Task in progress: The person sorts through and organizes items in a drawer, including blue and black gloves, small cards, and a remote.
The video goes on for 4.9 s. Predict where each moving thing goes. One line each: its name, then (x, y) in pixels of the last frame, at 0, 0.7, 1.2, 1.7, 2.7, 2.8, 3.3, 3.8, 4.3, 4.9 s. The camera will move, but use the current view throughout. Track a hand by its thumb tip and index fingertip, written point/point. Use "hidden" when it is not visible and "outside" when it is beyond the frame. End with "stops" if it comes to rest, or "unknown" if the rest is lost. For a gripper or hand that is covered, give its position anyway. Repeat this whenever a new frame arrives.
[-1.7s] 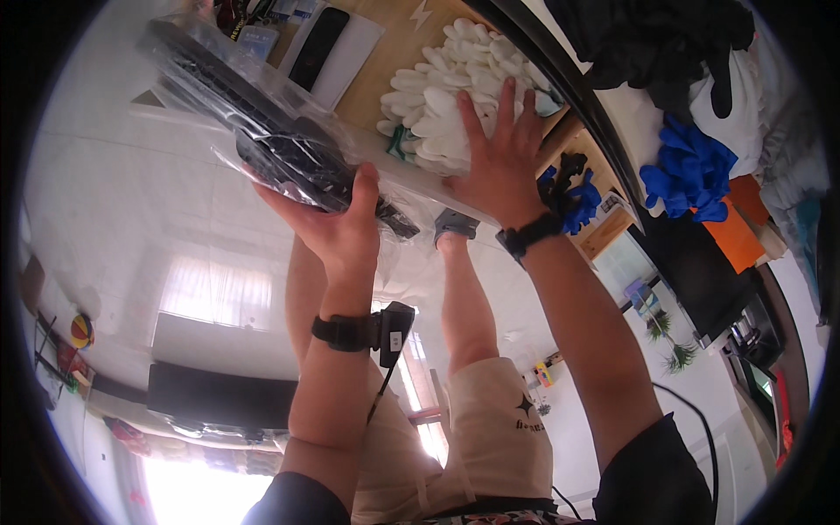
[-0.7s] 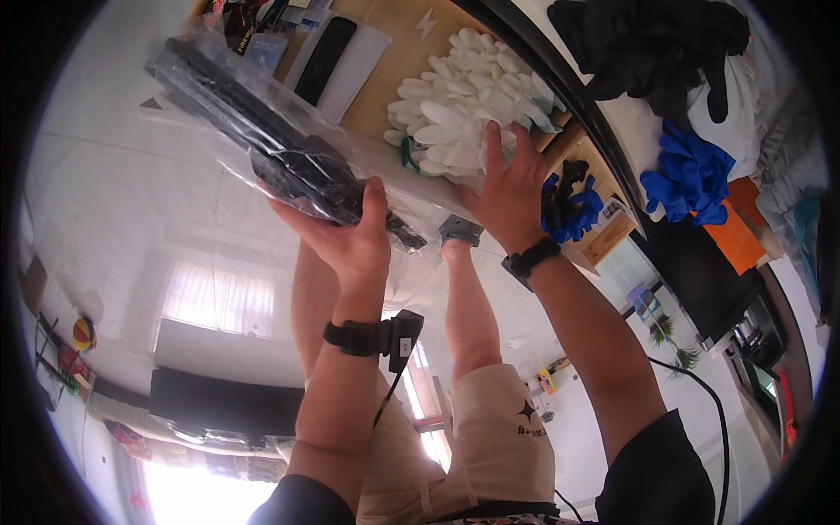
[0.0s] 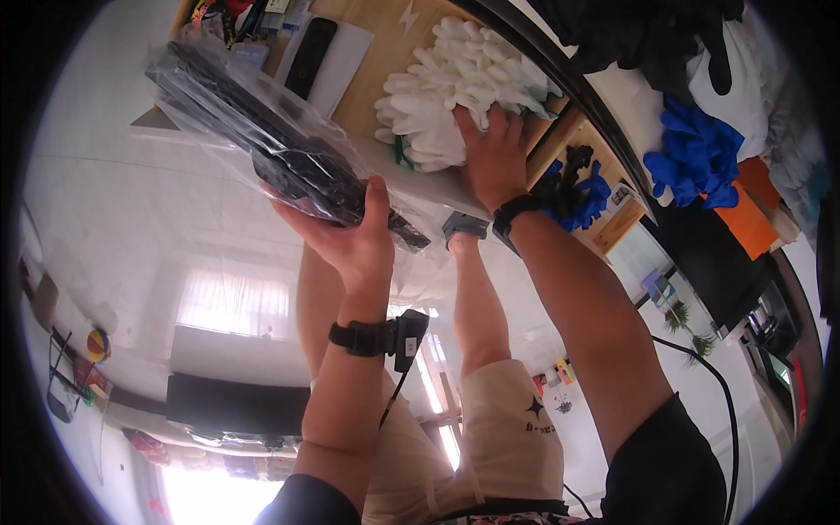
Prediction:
black folded tripod in clear plastic bag: (273, 142) (316, 121) (347, 109) (345, 55) (314, 8) (319, 8) (320, 29) (324, 63) stops
wide wooden drawer with grey front: (357, 94) (357, 94) (357, 94) (357, 94) (357, 94) (357, 94) (357, 94) (333, 108) (341, 112) (367, 50)
right hand: (471, 150)/(453, 111) (476, 172)/(473, 117) (415, 246)/(421, 172) (376, 178)/(384, 131) (310, 61)/(296, 6) (313, 58)/(301, 4) (337, 115)/(324, 62) (484, 215)/(486, 197) (499, 286)/(500, 276) (546, 273)/(551, 265)

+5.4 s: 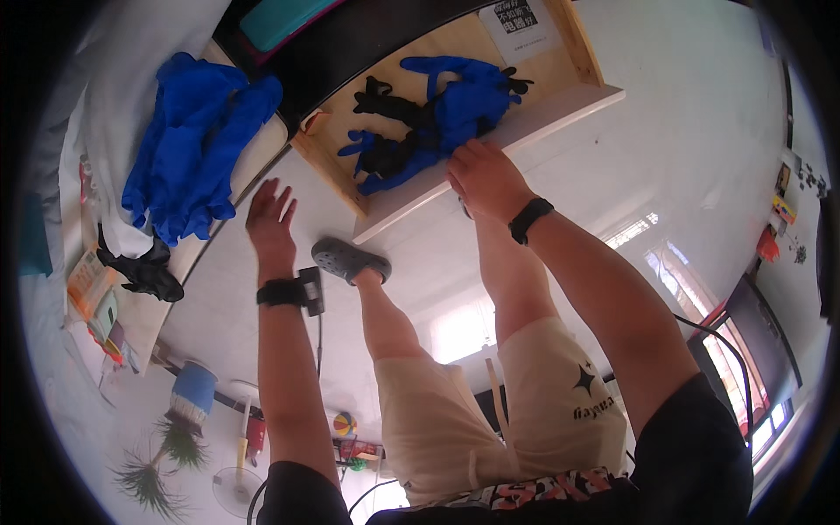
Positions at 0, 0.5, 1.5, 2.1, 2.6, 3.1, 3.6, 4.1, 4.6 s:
wide wooden drawer with grey front: (226, 230) (226, 230) (226, 230) (222, 231) (219, 232) (250, 252) (234, 285) (236, 286) (243, 269)
roll of tan tape: (314, 122) hidden hidden (351, 164) (338, 193) (268, 260) (231, 256) (239, 192) (180, 315)
left hand: (269, 198)/(264, 182) (320, 131)/(316, 109) (234, 210)/(246, 195) (220, 203)/(232, 185) (202, 233)/(215, 207) (253, 276)/(263, 242) (254, 271)/(249, 290) (268, 269)/(260, 288) (276, 269)/(267, 286)
right hand: (452, 182)/(456, 170) (453, 192)/(455, 164) (358, 156)/(355, 151) (364, 162)/(370, 146) (354, 188)/(363, 172) (285, 249)/(285, 229) (230, 254)/(234, 246) (236, 192)/(238, 178) (171, 291)/(152, 310)

